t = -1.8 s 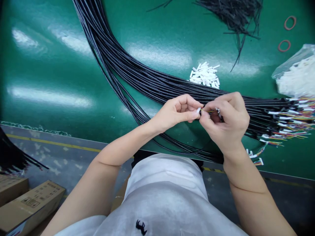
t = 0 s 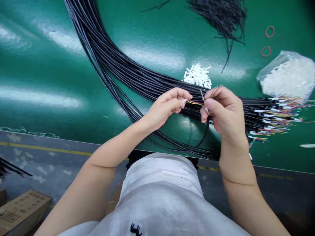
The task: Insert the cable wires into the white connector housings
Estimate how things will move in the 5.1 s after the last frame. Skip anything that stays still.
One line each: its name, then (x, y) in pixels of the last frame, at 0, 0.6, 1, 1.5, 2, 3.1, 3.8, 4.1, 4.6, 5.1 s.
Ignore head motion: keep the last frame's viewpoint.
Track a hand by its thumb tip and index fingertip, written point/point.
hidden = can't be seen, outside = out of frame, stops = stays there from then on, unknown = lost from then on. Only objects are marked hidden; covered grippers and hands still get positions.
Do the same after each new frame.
white connector housing: (185, 101) (186, 103) (185, 100) (186, 102) (187, 102) (179, 107) (183, 105) (182, 104) (195, 107) (184, 102)
black cable with colored wires: (203, 138) (202, 139) (200, 137) (201, 135) (200, 137) (194, 141) stops
left hand: (188, 103)/(190, 98) (189, 105)/(191, 100) (187, 102)/(189, 98) (188, 103)/(191, 99) (191, 106)/(191, 101) (199, 110)/(189, 105) (195, 107)/(186, 100) (194, 107)/(185, 100) (195, 112)/(194, 103) (193, 106)/(190, 96)
right hand: (201, 100)/(207, 102) (202, 103)/(202, 94) (200, 107)/(199, 104) (210, 101)/(202, 104) (204, 104)/(203, 106) (201, 109)/(195, 113) (203, 112)/(201, 118) (203, 111)/(199, 118) (199, 110)/(195, 114) (192, 112)/(194, 106)

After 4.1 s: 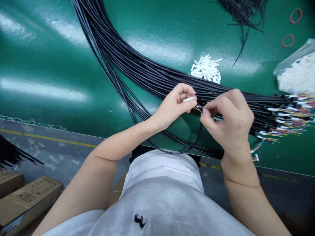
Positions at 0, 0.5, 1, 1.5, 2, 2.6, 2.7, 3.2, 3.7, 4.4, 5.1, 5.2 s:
white connector housing: (188, 100) (202, 102) (190, 98) (193, 90) (192, 93) (192, 92) (194, 93) (193, 88) (190, 92) (198, 85) (199, 93) (199, 96)
black cable with colored wires: (197, 139) (198, 138) (199, 138) (210, 135) (210, 134) (209, 137) (208, 137) (211, 137) (208, 138) (212, 136) (209, 139) (210, 138)
left hand: (201, 103)/(192, 95) (202, 108)/(202, 99) (200, 102)/(197, 91) (203, 106)/(201, 96) (202, 103)/(203, 101) (199, 103)/(196, 108) (200, 103)/(193, 108) (198, 101)/(195, 102) (200, 103)/(190, 110) (200, 108)/(198, 96) (202, 106)/(193, 93) (204, 112)/(196, 97)
right hand: (210, 108)/(206, 115) (206, 106)/(202, 111) (198, 108)/(202, 102) (210, 96)/(218, 94) (210, 94)/(218, 95) (200, 100)/(204, 99) (198, 100)/(203, 99) (200, 98)/(205, 97) (195, 102)/(200, 101) (205, 97)/(210, 96) (202, 102)/(203, 105) (203, 101)/(205, 105)

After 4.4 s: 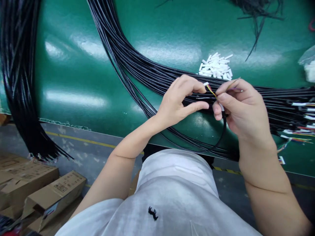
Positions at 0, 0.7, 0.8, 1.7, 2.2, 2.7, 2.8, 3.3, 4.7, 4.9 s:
white connector housing: (206, 84) (208, 91) (208, 94) (207, 99) (207, 100) (209, 104) (207, 100) (204, 95) (199, 87) (197, 87)
black cable with colored wires: (223, 134) (221, 137) (221, 136) (218, 140) (218, 140) (218, 139) (219, 138) (219, 134) (223, 130) (222, 131)
left hand: (209, 106)/(207, 94) (211, 104)/(202, 91) (214, 110)/(205, 96) (213, 101)/(208, 96) (214, 101)/(207, 98) (217, 109)/(205, 102) (216, 104)/(206, 99) (209, 93)/(206, 94) (204, 86)/(202, 85) (203, 84)/(200, 86)
right hand: (213, 94)/(220, 94) (211, 100)/(212, 103) (212, 99)/(214, 103) (213, 103)/(213, 108) (212, 102)/(215, 108) (211, 102)/(211, 108) (210, 102)/(212, 107) (205, 101)/(210, 100) (227, 86)/(227, 90) (222, 95)/(221, 93)

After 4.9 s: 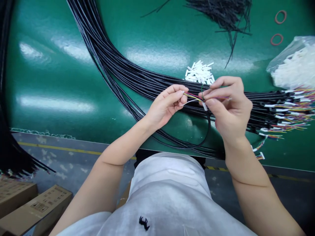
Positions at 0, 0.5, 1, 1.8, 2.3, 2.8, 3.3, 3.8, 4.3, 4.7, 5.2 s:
white connector housing: (183, 92) (182, 96) (186, 102) (189, 104) (191, 106) (191, 104) (191, 105) (192, 105) (193, 107) (193, 107) (187, 100)
black cable with colored wires: (207, 133) (204, 135) (206, 135) (206, 139) (206, 141) (205, 141) (204, 141) (205, 142) (206, 142) (206, 141) (210, 135)
left hand: (188, 90)/(185, 91) (191, 94)/(186, 95) (200, 106)/(195, 102) (201, 111)/(191, 110) (200, 104)/(194, 101) (198, 103)/(193, 102) (196, 106)/(193, 103) (196, 106)/(193, 102) (198, 108)/(194, 104) (198, 110)/(194, 104) (192, 98)/(191, 97)
right hand: (205, 99)/(204, 98) (200, 101)/(203, 95) (196, 107)/(196, 109) (191, 108)/(196, 108) (197, 106)/(199, 109) (197, 106)/(198, 111) (198, 106)/(197, 111) (197, 106)/(198, 111) (199, 107)/(199, 110) (197, 107)/(198, 111) (210, 92)/(209, 98)

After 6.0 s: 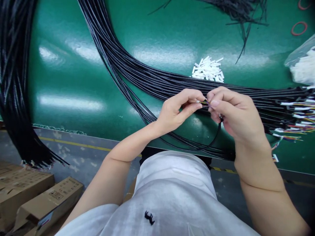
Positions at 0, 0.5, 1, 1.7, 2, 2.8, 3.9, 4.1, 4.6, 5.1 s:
left hand: (205, 105)/(203, 101) (206, 105)/(199, 103) (204, 100)/(196, 101) (205, 105)/(206, 97) (203, 107)/(205, 103) (205, 103)/(202, 97) (205, 107)/(200, 100) (206, 110)/(199, 101) (204, 101)/(199, 96) (204, 107)/(200, 105)
right hand: (206, 102)/(214, 116) (203, 106)/(206, 112) (207, 107)/(200, 104) (213, 99)/(204, 104) (206, 106)/(205, 114) (206, 106)/(207, 108) (206, 103)/(206, 107) (206, 105)/(205, 108) (205, 105)/(207, 103) (203, 107)/(203, 108)

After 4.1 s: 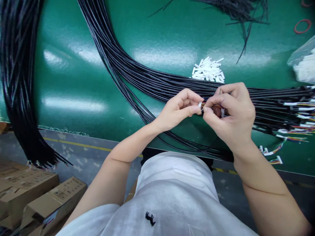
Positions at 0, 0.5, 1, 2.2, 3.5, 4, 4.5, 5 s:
white connector housing: (200, 105) (198, 100) hidden (200, 105) (198, 86) (213, 84) (204, 88) (205, 93)
black cable with colored wires: (215, 141) (216, 136) (213, 141) (214, 142) (215, 134) (219, 136) (210, 135) (213, 140)
left hand: (205, 111)/(199, 102) (203, 102)/(199, 97) (203, 108)/(200, 106) (208, 116)/(202, 104) (200, 96)/(196, 94) (203, 112)/(198, 103) (204, 108)/(195, 107) (200, 109)/(203, 82)
right hand: (206, 106)/(205, 109) (205, 107)/(206, 104) (202, 108)/(203, 109) (205, 106)/(205, 110) (203, 101)/(215, 95) (210, 99)/(217, 93) (206, 102)/(199, 102) (203, 109)/(203, 111)

